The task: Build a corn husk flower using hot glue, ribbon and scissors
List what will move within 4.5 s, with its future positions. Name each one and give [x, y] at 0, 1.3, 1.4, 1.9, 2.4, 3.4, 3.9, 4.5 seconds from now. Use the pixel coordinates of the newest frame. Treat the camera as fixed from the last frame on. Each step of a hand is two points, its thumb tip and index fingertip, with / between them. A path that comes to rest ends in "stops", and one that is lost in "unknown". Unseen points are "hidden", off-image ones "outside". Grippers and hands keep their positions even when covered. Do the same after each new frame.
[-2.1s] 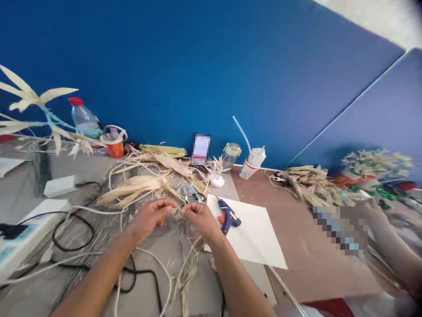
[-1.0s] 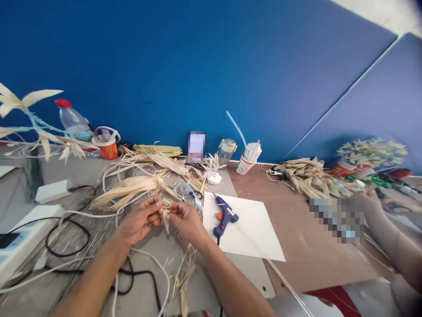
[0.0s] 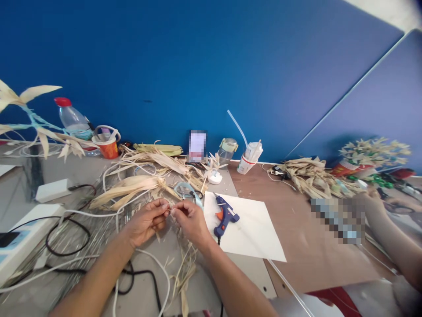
thin wire: [169, 208] [177, 208] [177, 207] [171, 202] [171, 206] [178, 210] [178, 210] [175, 206]
left hand: [169, 206]/[167, 208] [175, 210]/[169, 215] [173, 207]/[167, 215] [167, 201]/[163, 209] [170, 204]/[165, 210] [178, 210]/[170, 218] [180, 212]/[174, 214] [170, 202]/[169, 214]
right hand: [174, 210]/[171, 210] [184, 201]/[185, 205] [185, 199]/[187, 205] [183, 204]/[176, 199] [172, 207]/[167, 212] [178, 203]/[183, 212] stops

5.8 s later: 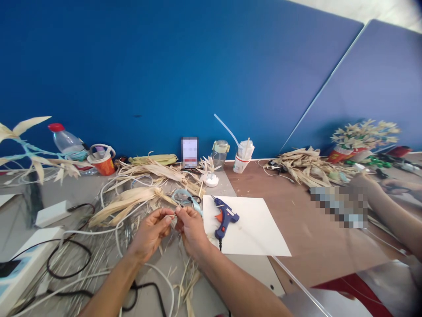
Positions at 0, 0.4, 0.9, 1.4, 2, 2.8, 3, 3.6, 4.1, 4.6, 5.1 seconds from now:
thin wire: [175, 214] [173, 214] [169, 215] [168, 218] [175, 216] [176, 218] [176, 220] [167, 221] [175, 221] stops
left hand: [173, 217]/[172, 213] [172, 216]/[170, 217] [167, 212]/[166, 213] [167, 211]/[164, 212] [174, 217]/[171, 219] [175, 221]/[173, 221] [177, 222]/[175, 223] [171, 215]/[167, 219] [176, 222]/[172, 227] stops
right hand: [177, 208]/[182, 218] [176, 209]/[181, 218] [171, 213]/[177, 221] [169, 219]/[171, 224] [176, 210]/[178, 219] [174, 214]/[177, 217] [175, 214]/[177, 216] [170, 223]/[167, 224] [173, 219]/[177, 219] stops

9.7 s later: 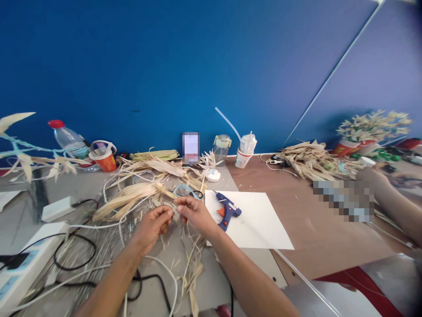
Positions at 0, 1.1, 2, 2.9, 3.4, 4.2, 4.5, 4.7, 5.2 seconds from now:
thin wire: [175, 208] [178, 209] [175, 210] [179, 207] [178, 210] [178, 209] [157, 205] stops
left hand: [175, 211]/[172, 217] [177, 213]/[173, 221] [176, 210]/[173, 219] [175, 217]/[177, 210] [176, 218]/[178, 213] [176, 218]/[177, 211] [154, 206]/[156, 200] [160, 207]/[160, 205] [158, 205]/[158, 204]
right hand: [177, 208]/[175, 203] [181, 201]/[181, 208] [176, 208]/[174, 208] [180, 204]/[181, 209] [178, 205]/[180, 210] [180, 203]/[181, 208] [181, 210]/[180, 213] [180, 215]/[177, 220] [164, 238]/[163, 243]

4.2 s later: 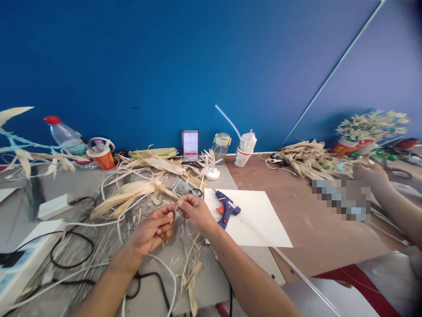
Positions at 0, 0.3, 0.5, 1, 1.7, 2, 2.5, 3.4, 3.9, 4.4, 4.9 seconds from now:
small corn husk strip: [162, 238] [162, 238] [162, 238] [160, 240] [176, 194] [174, 203] [172, 208] [178, 214] [183, 213] [179, 210] [173, 204]
thin wire: [177, 207] [156, 203] [159, 204] [156, 204] hidden hidden hidden hidden hidden hidden hidden
left hand: [175, 216]/[176, 209] [153, 204]/[155, 198] [159, 206]/[159, 203] [157, 203]/[157, 202] [170, 207]/[175, 196] [171, 205]/[176, 201] [171, 205]/[169, 210] [183, 215]/[179, 223] [181, 215]/[183, 218] [178, 214]/[181, 217] [176, 209]/[174, 211]
right hand: [179, 201]/[180, 206] [180, 208]/[179, 211] [179, 214]/[175, 218] [163, 237]/[162, 241] [184, 196]/[184, 200] [181, 200]/[180, 203] [176, 205]/[175, 207] [178, 208]/[177, 211] [181, 199]/[181, 203] [183, 197]/[183, 198] [178, 203]/[179, 204]

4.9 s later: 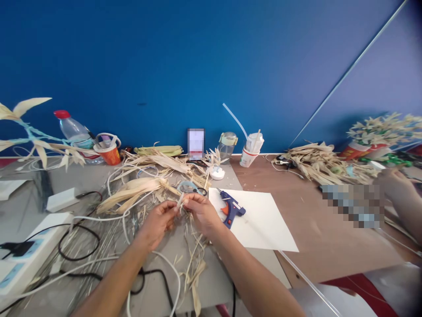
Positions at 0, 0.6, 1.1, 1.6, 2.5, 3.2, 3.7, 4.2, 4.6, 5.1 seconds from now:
left hand: [181, 207]/[179, 209] [178, 210]/[185, 202] [182, 213]/[183, 215] [182, 210]/[186, 210] [182, 209]/[183, 210] [181, 209]/[183, 211] [181, 208]/[181, 210] [182, 207]/[179, 215] [182, 209]/[175, 216] [183, 209]/[179, 216]
right hand: [184, 201]/[184, 202] [191, 194]/[191, 197] [186, 198]/[187, 200] [188, 196]/[188, 200] [183, 202]/[182, 204] [183, 206]/[182, 207] [183, 204]/[184, 208] [184, 207]/[181, 209] [182, 203]/[182, 201] [179, 206]/[184, 211]

